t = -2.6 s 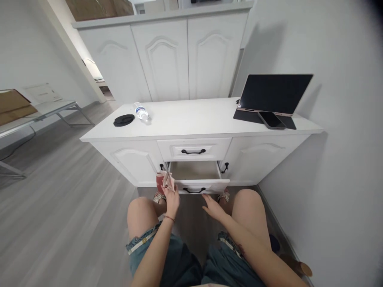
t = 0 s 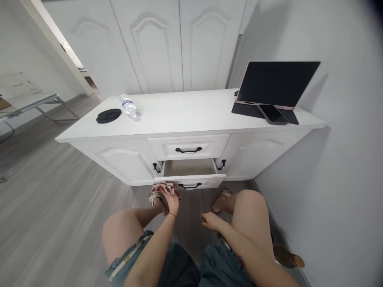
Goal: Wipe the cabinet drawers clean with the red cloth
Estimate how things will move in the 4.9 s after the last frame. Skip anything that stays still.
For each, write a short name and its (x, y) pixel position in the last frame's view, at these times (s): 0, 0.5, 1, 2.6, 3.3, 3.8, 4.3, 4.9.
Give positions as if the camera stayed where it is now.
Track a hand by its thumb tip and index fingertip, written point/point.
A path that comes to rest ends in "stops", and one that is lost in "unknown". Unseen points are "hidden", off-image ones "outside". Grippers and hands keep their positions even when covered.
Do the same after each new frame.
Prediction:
red patterned cloth: (164, 188) (187, 189) (209, 183) (144, 196) (141, 197) stops
white drawer with black handle: (190, 179) (190, 179) (190, 179) hidden hidden (189, 167) stops
left hand: (176, 192)/(168, 181) (196, 188)/(194, 179) (202, 183)/(205, 176) (141, 203)/(141, 194) (135, 203)/(137, 192) (135, 203)/(136, 193) (133, 203)/(135, 192) (131, 205)/(133, 194)

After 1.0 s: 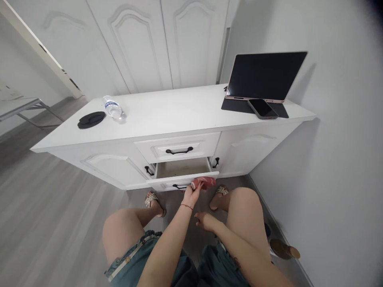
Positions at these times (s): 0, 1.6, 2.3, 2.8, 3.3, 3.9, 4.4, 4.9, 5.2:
red patterned cloth: (203, 183) (134, 203) (131, 204) (131, 205) (130, 205) (129, 206) stops
white drawer with black handle: (182, 179) hidden hidden (182, 168) stops
left hand: (196, 183)/(198, 176) (131, 211)/(131, 201) (124, 211)/(127, 199) (125, 212)/(126, 200) (123, 212)/(126, 200) (121, 214)/(123, 201) (118, 216)/(117, 205) (119, 221)/(115, 213) (122, 218)/(116, 209)

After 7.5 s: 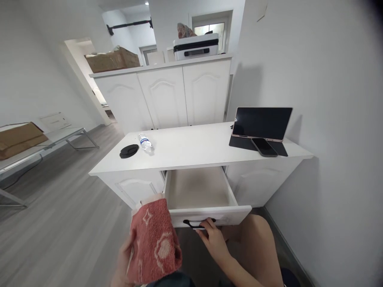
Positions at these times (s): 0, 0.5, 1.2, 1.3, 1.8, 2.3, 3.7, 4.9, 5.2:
red patterned cloth: (154, 242) (185, 185) (213, 202) (213, 202) (214, 197) (211, 184) (186, 178) (181, 198) (181, 199)
left hand: (139, 233)/(145, 229) (185, 182)/(188, 183) (224, 211)/(222, 208) (222, 214)/(223, 210) (212, 211)/(222, 201) (212, 199)/(220, 182) (186, 185)/(193, 175) (185, 207)/(191, 195) (178, 205)/(190, 200)

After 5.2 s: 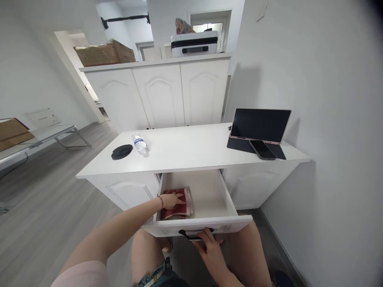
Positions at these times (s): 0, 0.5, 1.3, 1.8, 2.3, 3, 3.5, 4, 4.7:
red patterned cloth: (177, 203) (185, 206) (210, 204) (207, 189) (204, 180) (187, 191) (171, 194) (154, 197) (202, 195)
white drawer with black handle: (196, 220) (196, 220) (195, 222) (195, 220) (195, 220) (195, 219) (195, 207) (194, 199) (192, 200)
left hand: (174, 210)/(186, 204) (183, 216)/(195, 211) (210, 212)/(219, 205) (209, 205)/(215, 189) (207, 192)/(212, 181) (185, 193)/(194, 186) unknown
right hand: (196, 240)/(195, 239) (196, 240)/(194, 239) (196, 243)/(194, 239) (195, 242)/(194, 238) (195, 242)/(194, 239) (195, 238)/(194, 236) (194, 220)/(193, 219) (193, 213)/(192, 211) (232, 237)/(228, 231)

